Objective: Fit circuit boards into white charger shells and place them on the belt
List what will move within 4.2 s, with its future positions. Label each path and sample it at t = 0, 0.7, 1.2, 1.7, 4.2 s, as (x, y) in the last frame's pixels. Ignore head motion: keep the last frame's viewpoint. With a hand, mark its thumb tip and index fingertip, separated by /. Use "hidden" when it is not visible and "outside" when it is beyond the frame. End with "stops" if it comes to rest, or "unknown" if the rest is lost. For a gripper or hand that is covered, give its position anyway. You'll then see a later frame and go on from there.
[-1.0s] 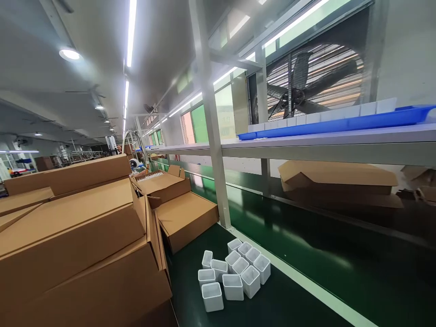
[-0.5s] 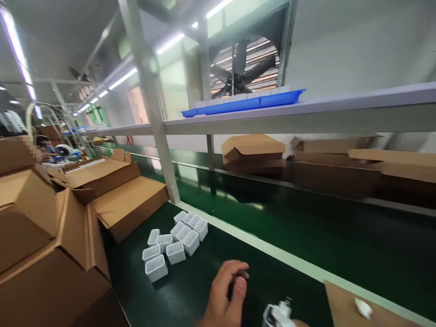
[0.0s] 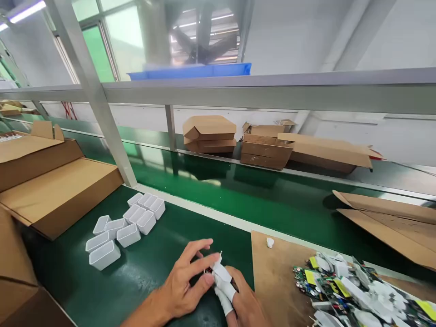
white charger shell: (219, 279) (214, 269) (220, 272) (226, 276) (219, 275)
circuit board with white plug cap: (221, 272) (217, 258) (223, 264) (228, 269) (225, 261)

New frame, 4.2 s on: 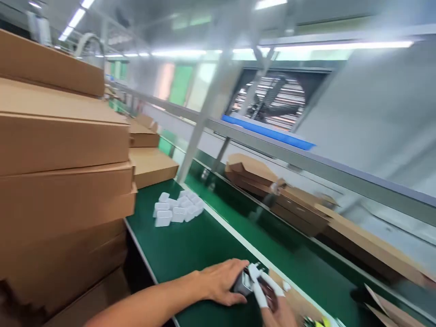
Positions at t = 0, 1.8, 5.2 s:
white charger shell: (243, 283) (270, 286) hidden
circuit board with white plug cap: (252, 275) (267, 283) hidden
left hand: (245, 308)/(250, 265) (273, 295)/(273, 280) unknown
right hand: (260, 297)/(256, 278) outside/(246, 300) unknown

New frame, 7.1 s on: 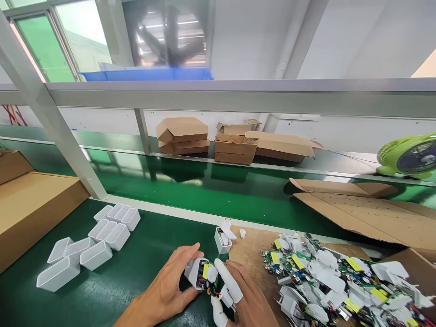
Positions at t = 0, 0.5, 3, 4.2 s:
circuit board with white plug cap: (208, 276) (207, 276) hidden (205, 265)
left hand: (197, 283)/(197, 246) (198, 285)/(197, 246) (170, 238)/(181, 227) (203, 290)/(191, 247)

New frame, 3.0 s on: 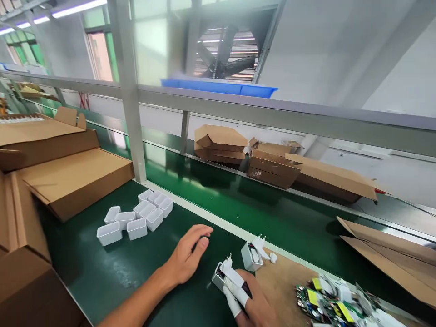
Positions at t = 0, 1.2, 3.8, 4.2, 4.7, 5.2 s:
white charger shell: hidden (231, 283) (238, 254) stops
white charger shell: (109, 233) (109, 233) (147, 240) (210, 261) (209, 265) (210, 267)
circuit board with white plug cap: hidden (238, 279) (244, 246) stops
circuit board with white plug cap: hidden hidden outside (228, 293) (225, 287) (233, 288)
left hand: (206, 240)/(215, 232) (232, 302)/(228, 255) (150, 252)/(139, 254) (207, 271)/(206, 271) (205, 284)/(214, 258) (209, 287)/(215, 246)

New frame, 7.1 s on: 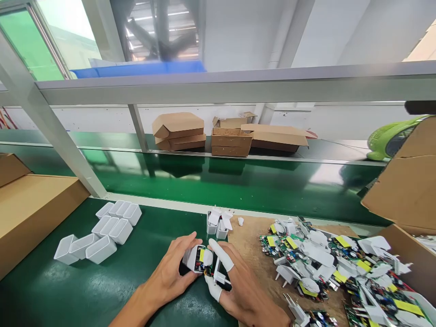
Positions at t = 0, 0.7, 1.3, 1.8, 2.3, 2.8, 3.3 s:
white charger shell: (193, 258) (196, 257) (198, 259) (197, 258) (201, 260) (202, 258) (199, 232)
circuit board with white plug cap: (204, 260) (201, 257) (198, 252) (199, 252) (207, 244) (200, 248) (198, 223)
left hand: (196, 268)/(195, 234) (196, 263)/(195, 233) (198, 259)/(200, 239) (184, 252)/(194, 238) (207, 286)/(195, 236) (197, 269)/(207, 248) (198, 236)/(191, 207)
right hand: (219, 279)/(209, 240) (210, 274)/(205, 253) (215, 278)/(196, 265) (214, 274)/(192, 263) (213, 252)/(198, 250) (206, 265)/(209, 253) (233, 240)/(236, 219)

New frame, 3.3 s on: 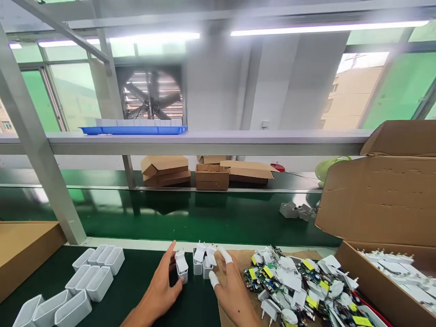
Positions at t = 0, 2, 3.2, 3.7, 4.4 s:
white charger shell: (182, 270) (188, 263) stops
white charger shell: (73, 310) (178, 302) (170, 297) (176, 307) (178, 309)
circuit board with white plug cap: (181, 260) (188, 251) stops
circuit board with white plug cap: hidden outside (199, 282) (188, 302) (186, 306)
left hand: (181, 275)/(174, 242) (184, 303)/(180, 304) outside/(172, 261) (184, 316)/(184, 282) (183, 311)/(185, 285)
right hand: (215, 274)/(216, 250) outside (212, 295)/(206, 269) (207, 316)/(192, 286) outside/(188, 289)

